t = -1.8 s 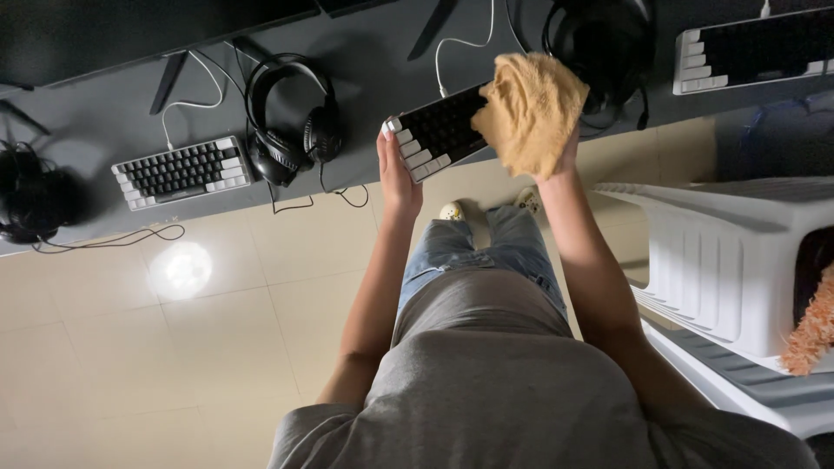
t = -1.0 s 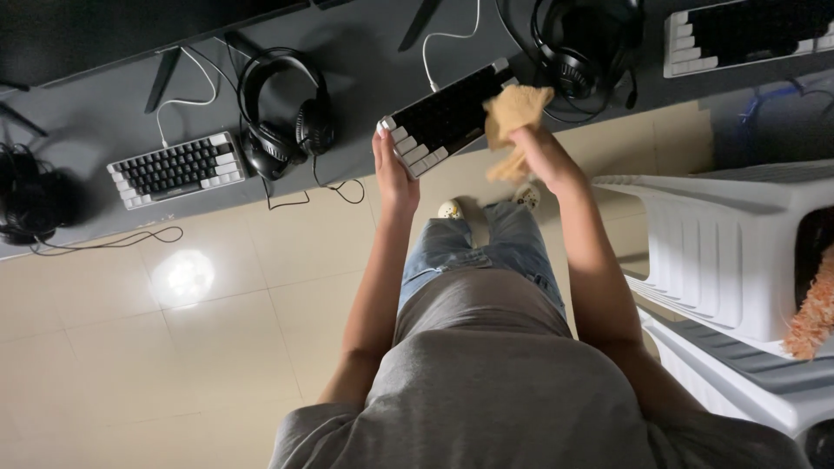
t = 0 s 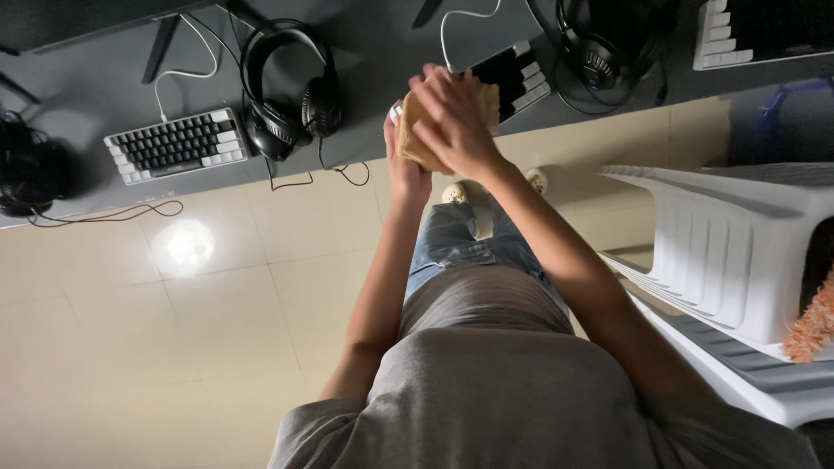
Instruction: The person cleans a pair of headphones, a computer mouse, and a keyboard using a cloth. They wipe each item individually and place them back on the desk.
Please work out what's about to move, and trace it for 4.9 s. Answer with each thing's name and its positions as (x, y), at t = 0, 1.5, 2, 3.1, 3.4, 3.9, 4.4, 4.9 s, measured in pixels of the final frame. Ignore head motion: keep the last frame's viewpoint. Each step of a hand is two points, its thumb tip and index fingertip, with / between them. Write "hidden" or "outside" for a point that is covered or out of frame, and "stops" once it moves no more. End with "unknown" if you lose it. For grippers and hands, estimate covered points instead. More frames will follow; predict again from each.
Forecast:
yellow cleaning cloth: (440, 124) (459, 112) (492, 86) (480, 87) (500, 88) (506, 70) (507, 71) (468, 72)
black and white keyboard: (477, 102) (470, 103) (461, 108) (467, 108) (468, 103) (461, 104) (457, 100) (456, 98)
right hand: (422, 116)/(421, 76) (433, 135)/(418, 108) (478, 73)/(492, 39) (463, 132)/(453, 92) (458, 113)/(457, 76) (478, 76)/(475, 74) (498, 46)/(498, 27) (447, 69)/(443, 69)

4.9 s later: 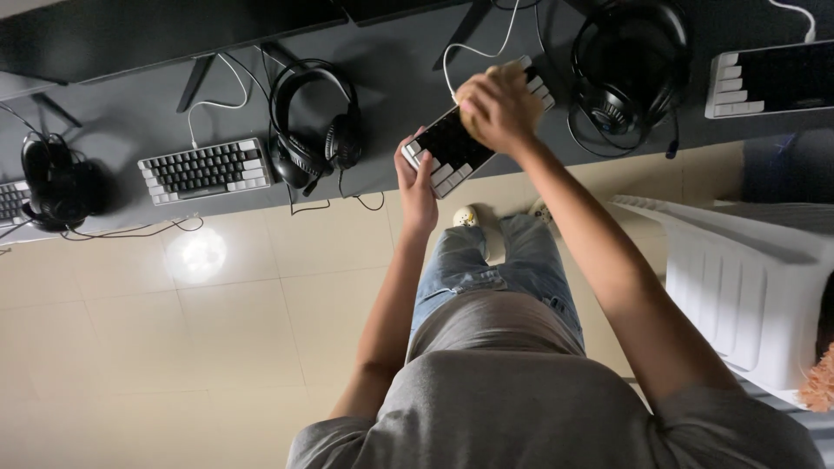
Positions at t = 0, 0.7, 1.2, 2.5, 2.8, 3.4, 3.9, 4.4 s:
yellow cleaning cloth: (487, 104) (537, 108) (513, 130) (534, 113) (484, 159) (439, 147) (470, 132) (495, 129)
black and white keyboard: (474, 129) (470, 140) (506, 99) (522, 114) (480, 159) (464, 153) (451, 151) (450, 149)
left hand: (426, 155)/(414, 135) (400, 163)/(400, 145) (434, 157)/(429, 144) (476, 116)/(465, 80) (440, 115)/(449, 91) (398, 125)/(413, 105) (396, 121)/(407, 108) (387, 126)/(397, 112)
right hand: (467, 101)/(463, 100) (539, 62)/(538, 61) (513, 129)/(540, 117) (511, 116)/(539, 99) (479, 182)/(475, 142) (441, 164)/(424, 126) (464, 128)/(460, 100) (495, 120)/(494, 95)

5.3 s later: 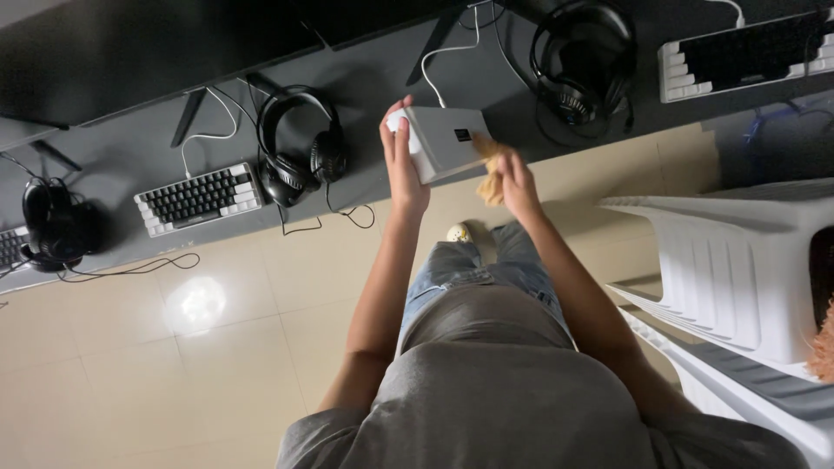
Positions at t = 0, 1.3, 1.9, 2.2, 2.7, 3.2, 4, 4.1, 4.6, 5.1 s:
yellow cleaning cloth: (491, 172) (602, 141) (644, 120) (652, 102) (754, 76) (673, 115) (708, 131) (710, 131) (697, 128) (637, 93)
black and white keyboard: (446, 141) (448, 139) (438, 146) (399, 142) stops
black headphones: (584, 63) (584, 63) (584, 63) (584, 63) (560, 56) (622, 50) (715, 28) (716, 28) (690, 36) (601, 36)
black computer mouse: hidden hidden hidden hidden hidden (565, 61) (565, 61) (577, 60) (578, 74) (528, 122)
left hand: (399, 122)/(398, 102) (491, 165)/(500, 89) (518, 144)/(505, 96) (565, 87)/(527, 67) (553, 84)/(507, 68) (596, 82)/(555, 56) (540, 87)/(539, 87) (540, 78)/(539, 74) (570, 96)/(562, 69) (514, 114)/(494, 104)
right hand: (504, 159)/(500, 155) (630, 152)/(616, 131) (682, 112)/(670, 102) (715, 92)/(664, 69) outside/(776, 27) (709, 90)/(673, 79) (774, 75)/(721, 68) (775, 72)/(721, 69) (745, 78)/(708, 74) (639, 53)/(641, 51)

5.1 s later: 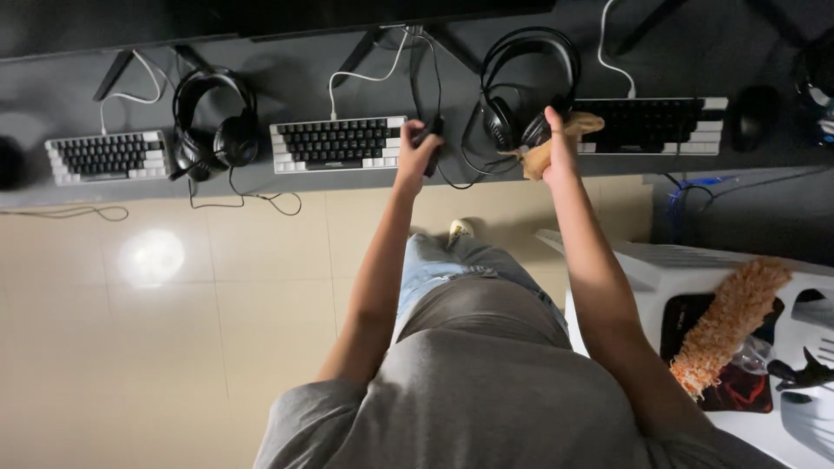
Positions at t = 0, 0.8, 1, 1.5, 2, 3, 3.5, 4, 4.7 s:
yellow cleaning cloth: (550, 146) (506, 175) (409, 165) (391, 136) (404, 149) (427, 148) (402, 135) (399, 133) (428, 109)
black headphones: (529, 89) (460, 84) stops
black computer mouse: (427, 146) (395, 168) hidden hidden hidden (361, 189) (343, 217) (320, 217) (402, 161)
left hand: (439, 140)/(423, 127) (397, 136)/(405, 139) (394, 139)/(407, 128) (370, 149)/(402, 127) (386, 134)/(413, 127) (384, 149)/(395, 151) (387, 182)/(394, 184) (359, 179)/(373, 195) (418, 118)/(422, 116)
right hand: (552, 110)/(560, 110) (526, 194)/(513, 168) (409, 191)/(426, 146) (396, 153)/(400, 119) (404, 175)/(404, 139) (457, 128)/(419, 124) (404, 116)/(396, 115) (400, 114)/(393, 120) (432, 97)/(420, 97)

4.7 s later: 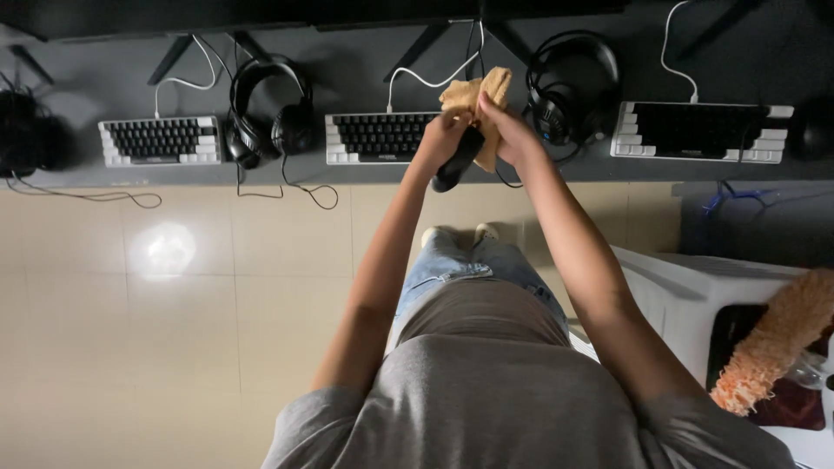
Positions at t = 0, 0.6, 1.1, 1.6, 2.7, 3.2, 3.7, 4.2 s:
yellow cleaning cloth: (478, 107) (472, 112) (467, 81) (468, 78) (531, 165) (554, 173) (563, 175) (535, 160)
black computer mouse: (457, 159) (452, 165) (445, 176) (432, 190) (482, 200) (513, 175) (524, 154) (484, 149)
left hand: (467, 115)/(471, 113) (468, 123)/(466, 129) (452, 133)/(457, 137) (433, 151)/(441, 162) (468, 169)/(456, 160) (520, 155)/(508, 136) (517, 133)/(515, 115) (483, 123)/(489, 117)
right hand: (484, 95)/(471, 94) (475, 94)/(462, 97) (471, 50)/(463, 55) (478, 45)/(478, 45) (524, 172)/(549, 147) (548, 170)/(570, 148) (551, 174)/(572, 143) (540, 151)/(544, 134)

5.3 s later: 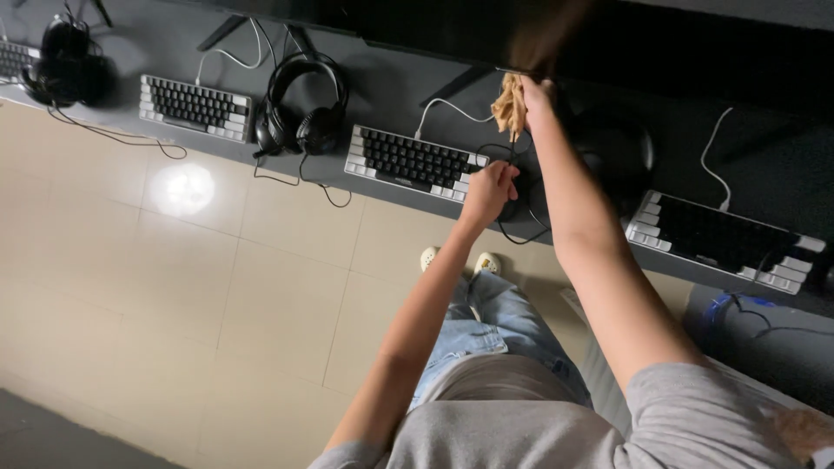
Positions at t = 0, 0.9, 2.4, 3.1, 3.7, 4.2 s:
yellow cleaning cloth: (508, 106) (525, 198) (676, 363) (642, 286) (641, 307) (641, 310)
left hand: (510, 165)/(512, 173) (492, 191)/(503, 185) (623, 250)/(621, 243) (577, 253)/(578, 247) (608, 261)/(624, 260) (614, 294)/(637, 279)
right hand: (521, 71)/(534, 71) (534, 171)/(524, 170) (706, 388)/(695, 339) (667, 302)/(667, 276) (671, 314)/(665, 292) (669, 314)/(666, 294)

